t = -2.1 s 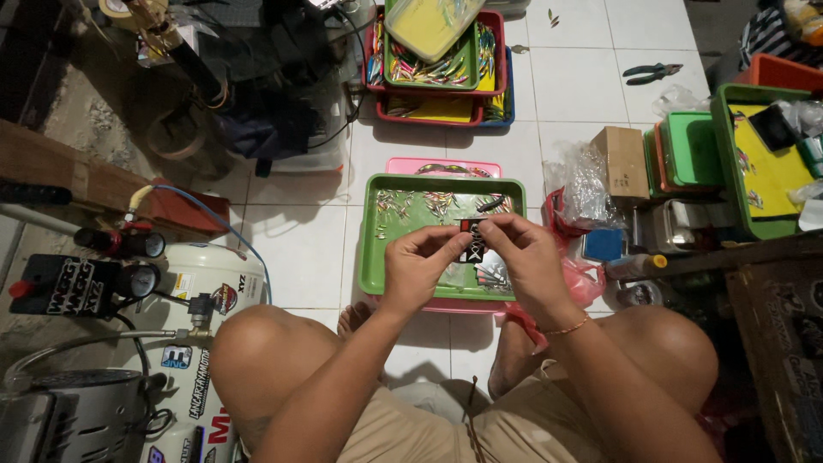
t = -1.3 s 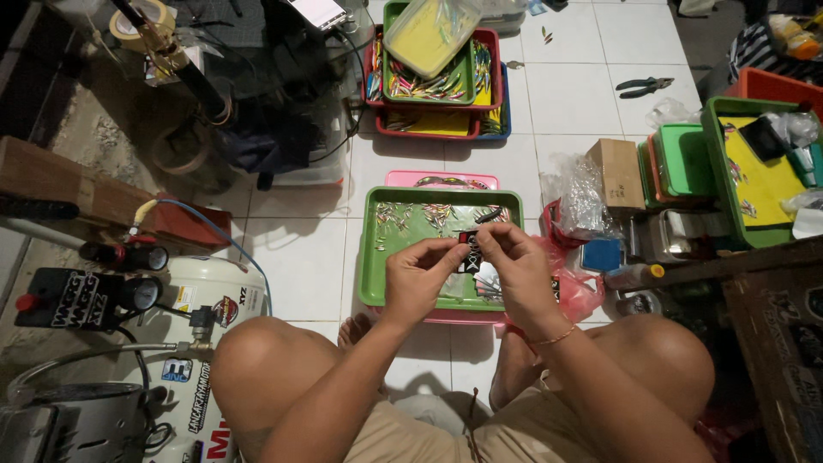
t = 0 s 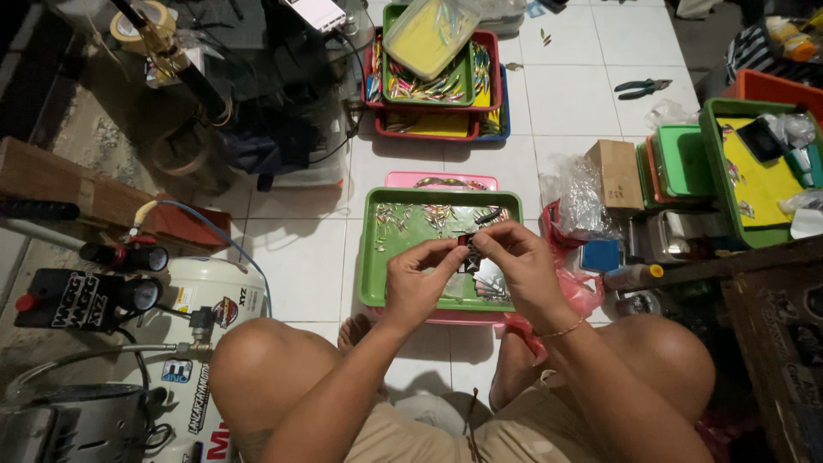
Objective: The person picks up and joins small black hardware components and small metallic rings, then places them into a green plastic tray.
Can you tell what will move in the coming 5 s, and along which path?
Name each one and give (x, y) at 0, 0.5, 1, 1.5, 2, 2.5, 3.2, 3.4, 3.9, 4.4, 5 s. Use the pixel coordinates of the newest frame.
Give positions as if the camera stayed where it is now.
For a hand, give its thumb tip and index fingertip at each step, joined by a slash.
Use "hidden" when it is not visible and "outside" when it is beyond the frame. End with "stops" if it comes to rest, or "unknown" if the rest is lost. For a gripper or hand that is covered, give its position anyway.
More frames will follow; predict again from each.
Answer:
small black printed card packet: (468, 252) (463, 240) (458, 241) (459, 249) (459, 255) (396, 280) hidden hidden hidden hidden hidden
left hand: (465, 251)/(461, 242) (459, 245)/(454, 238) (457, 243)/(449, 234) (454, 243)/(449, 243) (456, 262)/(455, 257) (386, 259)/(384, 259) (393, 277)/(392, 255) (391, 276)/(392, 272) (392, 287)/(392, 274) (395, 286)/(393, 274) (432, 270)/(415, 249)
right hand: (472, 236)/(475, 231) (464, 246)/(464, 249) (460, 253)/(464, 257) (468, 242)/(465, 240) (465, 253)/(463, 247) (487, 267)/(490, 251) (484, 276)/(494, 260) (487, 271)/(493, 262) (491, 275)/(494, 265) (488, 272)/(493, 270) (504, 265)/(508, 269)

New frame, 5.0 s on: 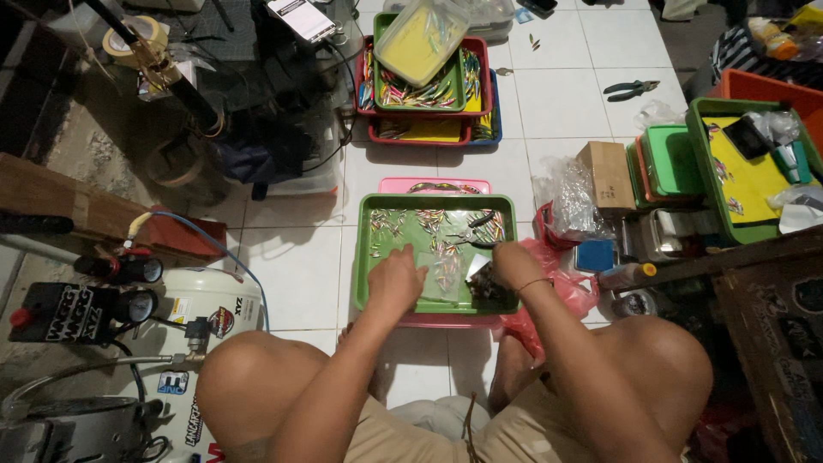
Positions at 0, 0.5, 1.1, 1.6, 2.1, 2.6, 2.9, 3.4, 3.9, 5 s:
small black printed card packet: (485, 275) (463, 232) (457, 233) (459, 249) (459, 250) (460, 251) (459, 249) (458, 250) (456, 248) (446, 238)
left hand: (426, 274)/(409, 254) (448, 238)/(447, 235) (461, 259)/(439, 219) (457, 254)/(449, 241) (459, 255)/(450, 242) (458, 254)/(450, 241) (454, 253)/(446, 240) (455, 252)/(447, 240) (453, 252)/(445, 240) (443, 244)/(435, 235)
right hand: (499, 267)/(502, 272) (482, 223)/(477, 225) (461, 247)/(462, 224) (457, 242)/(458, 232) (457, 243)/(459, 236) (454, 243)/(456, 237) (466, 232)/(464, 227) (466, 232)/(468, 228) (461, 239)/(462, 238) (451, 248)/(454, 249)

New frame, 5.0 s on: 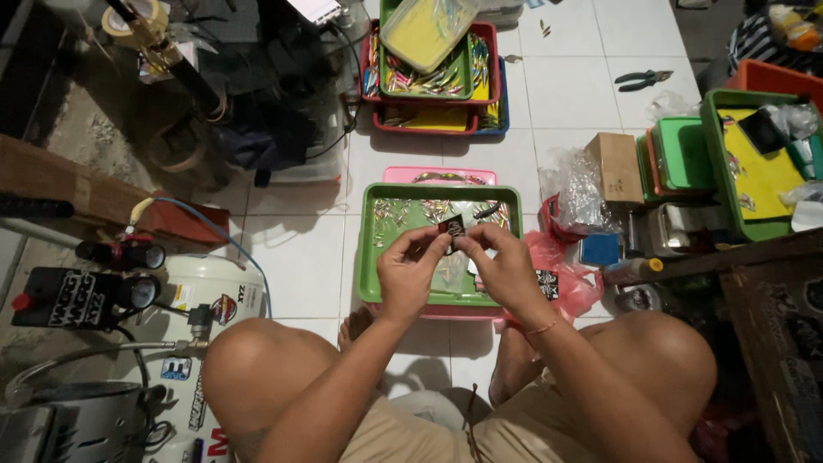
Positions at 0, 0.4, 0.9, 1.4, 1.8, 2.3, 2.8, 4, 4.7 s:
small black printed card packet: (453, 230) (451, 252) (452, 246) (457, 250) (445, 248) (406, 248) hidden hidden hidden
left hand: (449, 236)/(441, 227) (456, 240)/(450, 237) (446, 237)/(445, 238) (458, 254)/(454, 253) (446, 259)/(444, 249) (412, 261)/(398, 257) (399, 283)/(390, 283) (396, 284)/(396, 276) (421, 258)/(403, 237)
right hand: (457, 241)/(460, 241) (455, 258)/(463, 255) (462, 241)/(460, 238) (466, 248)/(469, 243) (459, 241)/(460, 229) (474, 279)/(477, 256) (483, 279)/(482, 259) (490, 270)/(492, 256) (493, 262)/(492, 258)

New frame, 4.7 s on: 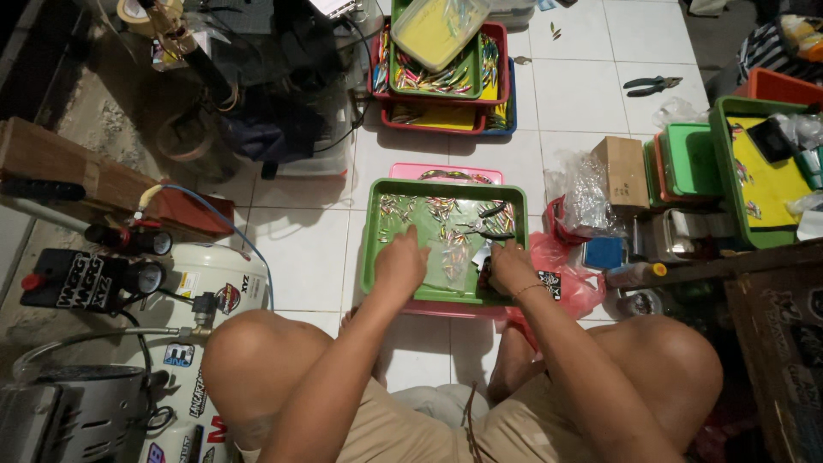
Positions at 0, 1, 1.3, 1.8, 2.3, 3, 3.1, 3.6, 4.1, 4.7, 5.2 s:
small black printed card packet: hidden (473, 215) (471, 222) (467, 214) (472, 232) (472, 235) stops
left hand: (427, 253)/(410, 231) (463, 229)/(464, 223) (466, 232)/(465, 226) (468, 233)/(448, 197) (467, 237)/(461, 223) (470, 241)/(461, 221) (471, 240)/(462, 221) (472, 239)/(464, 223) (470, 239)/(463, 229) stops
right hand: (497, 259)/(497, 256) (468, 239)/(483, 208) (467, 243)/(482, 204) (473, 228)/(483, 201) (477, 227)/(477, 217) (476, 230)/(475, 217) (477, 228)/(475, 215) (479, 228)/(479, 213) (482, 221)/(479, 221) stops

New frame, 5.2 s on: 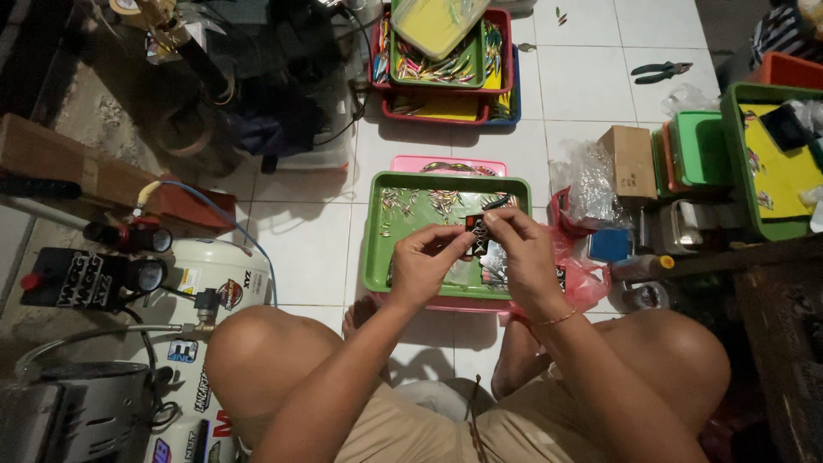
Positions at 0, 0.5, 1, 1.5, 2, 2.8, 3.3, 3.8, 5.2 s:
small black printed card packet: (476, 235) (472, 231) (467, 222) (460, 219) (454, 233) (464, 238) (461, 245) (449, 239) (403, 244)
left hand: (470, 236)/(464, 227) (469, 234)/(464, 226) (462, 231)/(456, 223) (457, 227)/(449, 221) (457, 223)/(453, 222) (462, 235)/(458, 236) (458, 260)/(465, 246) (462, 252)/(450, 231) (408, 258)/(393, 247)
right hand: (486, 215)/(482, 213) (477, 218)/(476, 223) (471, 226)/(468, 231) (467, 232)/(471, 237) (465, 237)/(464, 235) (472, 232)/(474, 229) (469, 240)/(467, 228) (472, 237)/(470, 227) (484, 266)/(490, 246)

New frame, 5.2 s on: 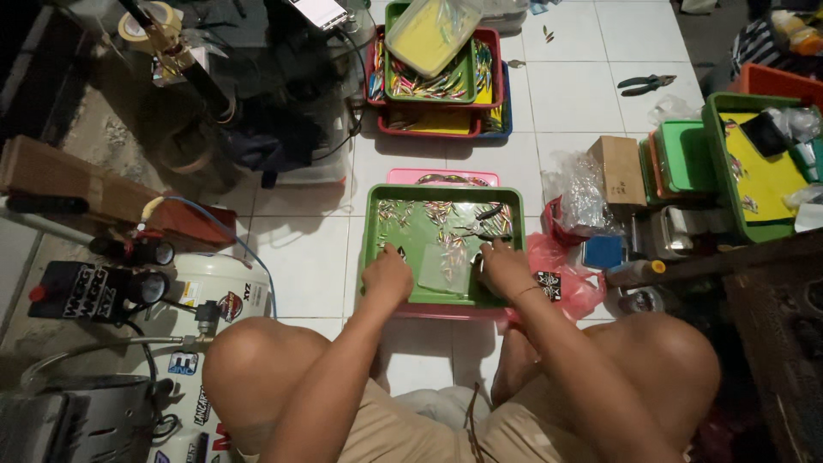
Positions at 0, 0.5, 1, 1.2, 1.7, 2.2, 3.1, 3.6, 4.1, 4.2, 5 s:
small black printed card packet: hidden hidden hidden hidden hidden hidden hidden hidden (490, 263) (489, 264) (472, 258)
left hand: (404, 268)/(390, 257) (392, 281)/(389, 256) (395, 283)/(396, 262) (396, 286)/(393, 262) (398, 285)/(395, 268) (395, 272)/(395, 264) (432, 264)/(415, 242) (440, 271)/(422, 247) (439, 275)/(424, 254) (441, 274)/(425, 253) (463, 258)/(473, 254)
right hand: (479, 275)/(484, 255) (485, 273)/(490, 253) (490, 268)/(493, 258) (490, 267)/(494, 259) (487, 267)/(493, 260) (488, 268)/(492, 256) (491, 266)/(492, 253) (508, 253)/(506, 257) (499, 252)/(498, 257) (496, 252)/(498, 256) (484, 240)/(478, 228)

